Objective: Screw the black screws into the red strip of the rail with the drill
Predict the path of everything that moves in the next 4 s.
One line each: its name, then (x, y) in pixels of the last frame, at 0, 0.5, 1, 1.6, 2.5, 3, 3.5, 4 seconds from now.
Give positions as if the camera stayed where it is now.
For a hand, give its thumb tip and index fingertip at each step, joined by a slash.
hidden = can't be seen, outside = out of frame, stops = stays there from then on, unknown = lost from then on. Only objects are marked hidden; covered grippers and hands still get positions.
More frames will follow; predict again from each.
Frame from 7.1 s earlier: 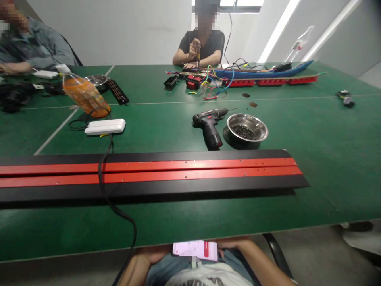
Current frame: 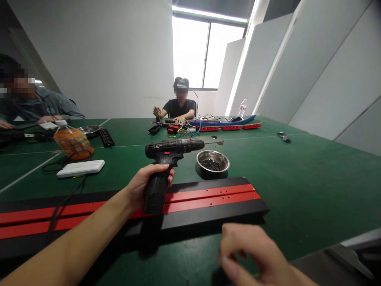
black cordless drill: (166, 163) (165, 167) (160, 174) (159, 183) (150, 189) (152, 192) stops
left hand: (167, 165)/(171, 165) (176, 167)/(180, 161) (171, 178)/(177, 171) (169, 184)/(175, 179) (159, 194)/(167, 187) (161, 200)/(170, 192) stops
right hand: (225, 241)/(226, 248) (188, 219)/(188, 205) (207, 171)/(208, 178) (207, 169)/(208, 168) (212, 162)/(211, 166) (212, 162)/(210, 167) stops

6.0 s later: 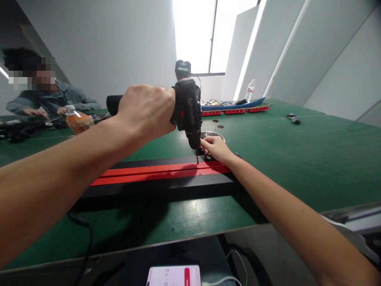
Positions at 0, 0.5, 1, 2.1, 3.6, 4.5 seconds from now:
black cordless drill: hidden (176, 113) (141, 140) (149, 153) stops
right hand: (198, 140)/(201, 149) (199, 140)/(201, 147) (208, 138)/(206, 139) (204, 139)/(205, 141) (204, 133)/(205, 134) (206, 133)/(207, 134)

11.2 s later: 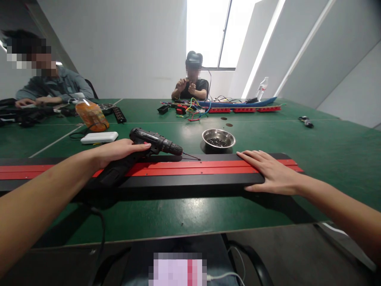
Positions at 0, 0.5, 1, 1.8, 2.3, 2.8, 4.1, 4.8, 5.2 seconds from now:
black cordless drill: (143, 149) hidden hidden (155, 143) (163, 137) stops
long black rail with red strip and cutouts: (167, 163) (167, 163) (167, 163) (167, 163) (164, 161) (170, 157) (185, 141) (186, 140) (184, 154)
right hand: (248, 186)/(239, 152) (243, 189)/(234, 155) (237, 158)/(231, 150) (206, 153)/(213, 152) (214, 169)/(212, 158) (212, 163)/(209, 153) (229, 170)/(226, 172) (211, 159)/(212, 164) (233, 193)/(218, 173)

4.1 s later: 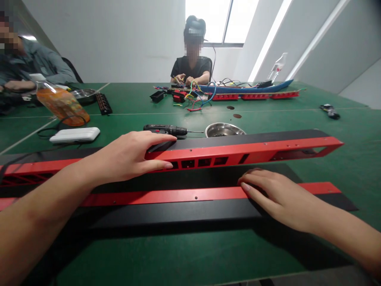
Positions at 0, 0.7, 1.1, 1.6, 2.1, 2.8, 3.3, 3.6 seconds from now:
long black rail with red strip and cutouts: (182, 151) (184, 150) (181, 168) (172, 177) (169, 178) (183, 172) (185, 168) (185, 150)
left hand: (170, 166)/(176, 139) (168, 165)/(175, 133) (173, 181)/(179, 154) (170, 166)/(176, 157) (169, 201)/(176, 166) (177, 187)/(182, 160) (185, 182)/(185, 158) (182, 162)/(178, 138)
right hand: (244, 190)/(238, 189) (217, 169)/(218, 172) (257, 242)/(233, 206) (239, 202)/(229, 164) (234, 222)/(224, 167) (273, 177)/(265, 158) (269, 172)/(269, 157) (370, 133)/(350, 125)

